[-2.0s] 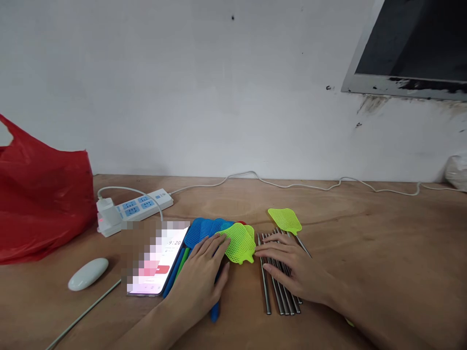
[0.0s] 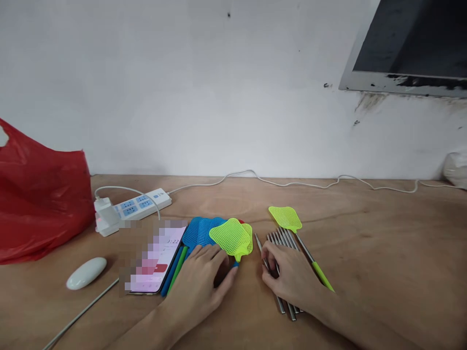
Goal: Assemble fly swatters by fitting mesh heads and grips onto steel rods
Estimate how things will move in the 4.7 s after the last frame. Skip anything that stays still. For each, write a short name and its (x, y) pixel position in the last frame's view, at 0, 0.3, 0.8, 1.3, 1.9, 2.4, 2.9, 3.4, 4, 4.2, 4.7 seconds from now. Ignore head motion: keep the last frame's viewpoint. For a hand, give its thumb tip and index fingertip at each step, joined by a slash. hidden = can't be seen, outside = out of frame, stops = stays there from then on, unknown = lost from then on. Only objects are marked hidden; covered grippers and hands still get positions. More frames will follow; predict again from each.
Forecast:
steel telescopic rod: (270, 274) (269, 273) (271, 273) (280, 236) (275, 237) (274, 252) (284, 238) (284, 237) (266, 239) (268, 243) (261, 255)
blue handle grip: (229, 274) (224, 286) (231, 277) (234, 277) (237, 271) (240, 277) (245, 266) (246, 265) (308, 296) (290, 267) (284, 273)
blue mesh swatter head: hidden hidden hidden hidden hidden hidden hidden hidden hidden (220, 226) (223, 241)
lime green mesh swatter head: (230, 237) (230, 237) (230, 237) (230, 237) (230, 237) (230, 237) (230, 237) (230, 237) (232, 236) (237, 237) (241, 236)
left hand: (231, 264)/(227, 267) (223, 250)/(215, 230) (235, 276)/(227, 281) (238, 277)/(236, 283) (240, 272)/(235, 279) (243, 279)/(237, 285) (240, 275)/(234, 290) (241, 273)/(241, 274) (223, 255)/(221, 237) (225, 257)/(225, 238) (224, 256)/(221, 235)
right hand: (270, 269)/(266, 264) (270, 268)/(265, 265) (268, 265)/(267, 260) (282, 230)/(280, 227) (276, 237)/(272, 236) (262, 262)/(260, 260) (276, 242)/(272, 244) (274, 242)/(269, 244) (267, 244)/(265, 258) (266, 254)/(257, 254) (271, 268)/(250, 249)

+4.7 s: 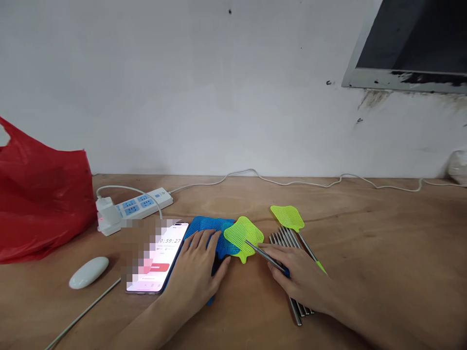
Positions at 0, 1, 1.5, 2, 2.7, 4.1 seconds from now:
steel telescopic rod: (263, 255) (263, 257) (265, 254) (265, 253) (264, 252) (267, 268)
blue handle grip: (287, 273) (286, 275) (287, 273) (286, 271) (321, 303) (324, 305)
blue mesh swatter head: (225, 241) (236, 249) (239, 252) (233, 254) (227, 235) (231, 243)
left hand: (226, 255)/(223, 235) (226, 245)/(229, 236) (233, 267)/(242, 258) (224, 267)/(236, 261) (209, 244)/(232, 235) (218, 254)/(243, 245)
right hand: (273, 268)/(252, 249) (274, 270)/(256, 253) (273, 265)/(256, 247) (273, 263)/(256, 247) (266, 258)/(258, 273) (264, 265)/(263, 289)

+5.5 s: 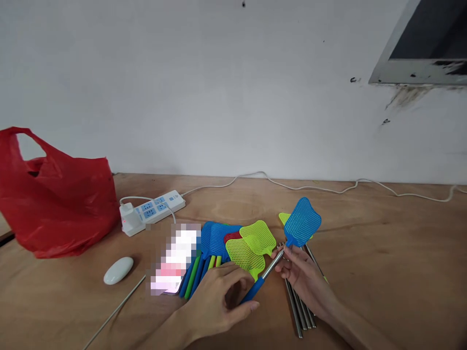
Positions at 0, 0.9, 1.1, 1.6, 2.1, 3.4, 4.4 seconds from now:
steel telescopic rod: (273, 264) (266, 287) (266, 289) (269, 290) (276, 279) (265, 262) (314, 261)
blue handle grip: (251, 294) (238, 297) (239, 297) (237, 300) (229, 297) (234, 284) (343, 326)
blue mesh swatter head: (302, 222) (299, 244) (300, 246) (306, 242) (323, 229) (303, 237) (284, 215)
left hand: (257, 306)/(253, 292) (256, 291)/(249, 300) (256, 293)/(248, 304) (254, 293)/(247, 304) (250, 292)/(239, 305) (248, 285)/(237, 303) (248, 278)/(246, 292)
right hand: (285, 249)/(280, 254) (275, 262)/(272, 265) (274, 263)/(273, 265) (280, 258)/(279, 260) (293, 244)/(296, 246) (288, 247)/(278, 254) (294, 233)/(294, 251)

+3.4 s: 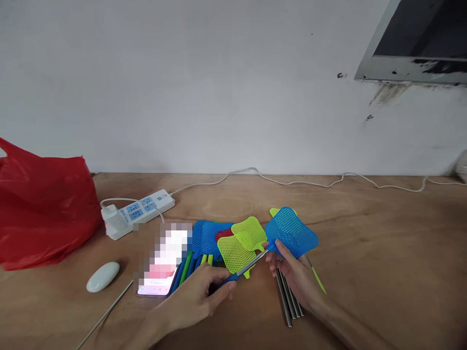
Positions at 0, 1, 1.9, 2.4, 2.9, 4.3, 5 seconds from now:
steel telescopic rod: (251, 263) (300, 258) (300, 252) (300, 257) (300, 257) (300, 257) hidden
blue handle grip: (225, 283) (332, 320) (320, 295) (323, 306) stops
blue mesh swatter head: (291, 233) (275, 212) (285, 217) stops
lime green mesh swatter head: (236, 254) (236, 254) (236, 254) (236, 254) (236, 254) (227, 247) (222, 246)
steel telescopic rod: hidden hidden hidden hidden hidden (260, 250) (290, 256)
left hand: (239, 282)/(228, 301) (239, 275)/(238, 289) (235, 279)/(241, 286) (236, 280)/(239, 287) (233, 275)/(240, 279) (224, 266)/(233, 258) (209, 254)/(207, 256)
right hand: (277, 243)/(268, 250) (283, 229)/(283, 246) (293, 233)/(297, 237) (290, 241)/(294, 249) (288, 250)/(292, 255) (262, 257)/(245, 244) (279, 231)/(269, 250)

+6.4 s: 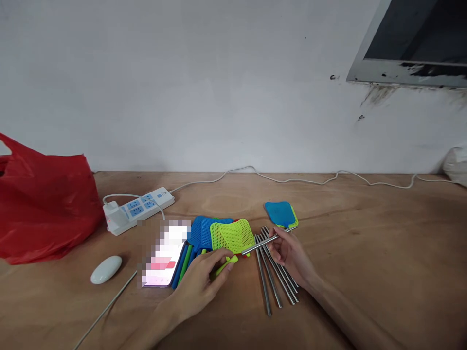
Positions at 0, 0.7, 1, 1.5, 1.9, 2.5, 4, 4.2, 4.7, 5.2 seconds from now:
lime green mesh swatter head: (238, 235) (238, 235) (238, 235) (238, 235) (238, 235) (238, 235) (235, 251) (236, 251) (229, 238) (227, 237)
lime green mesh swatter head: (221, 238) (221, 238) (221, 238) (221, 238) (221, 238) (219, 233) (219, 236) (217, 236) (217, 255) (217, 255)
steel telescopic rod: (268, 240) (264, 243) (260, 244) (253, 247) (253, 247) (277, 243) (272, 258) (271, 258) (267, 271) (266, 270)
lime green handle grip: (224, 267) (222, 267) (224, 268) (223, 271) (223, 271) (284, 301) (308, 304) stops
left hand: (232, 264)/(234, 265) (233, 263)/(236, 263) (234, 265)/(238, 265) (234, 267)/(234, 271) (234, 267)/(234, 271) (236, 272)/(242, 251) (235, 273)/(231, 254) (236, 273)/(230, 253) (232, 258)/(221, 242) (230, 256)/(220, 241)
right hand: (275, 227)/(271, 237) (266, 236)/(270, 240) (267, 235)/(262, 240) (265, 237)/(265, 242) (264, 238)/(263, 244) (272, 227)/(272, 241) (260, 241)/(255, 259) (260, 241)/(255, 260) (254, 257)/(251, 280) (252, 261)/(248, 282)

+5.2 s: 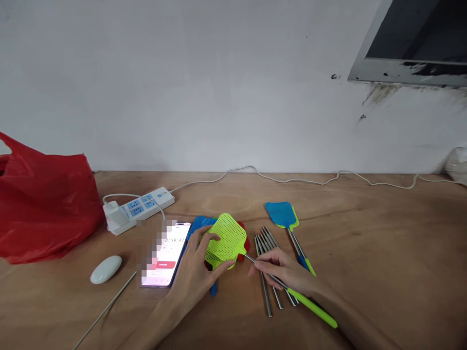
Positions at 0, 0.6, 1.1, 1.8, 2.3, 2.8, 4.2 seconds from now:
lime green mesh swatter head: (227, 237) (231, 237) (235, 239) (274, 212) (291, 220) (287, 223) (295, 215)
steel telescopic rod: (266, 271) (271, 272) (273, 273) (271, 258) (257, 248) (254, 252) (258, 255)
lime green handle grip: (312, 307) (315, 308) (318, 311) (267, 314) (231, 272) (230, 275) (209, 312)
left hand: (230, 257)/(220, 241) (225, 256)/(221, 243) (221, 256)/(220, 248) (214, 242)/(216, 242) (239, 271)/(235, 275) (238, 272)/(232, 281) (244, 279)/(229, 292)
right hand: (252, 262)/(249, 282) (254, 258)/(253, 277) (255, 257)/(254, 277) (270, 234)/(268, 242) (272, 233)/(267, 235) (268, 237)/(268, 236) (283, 228)/(276, 234)

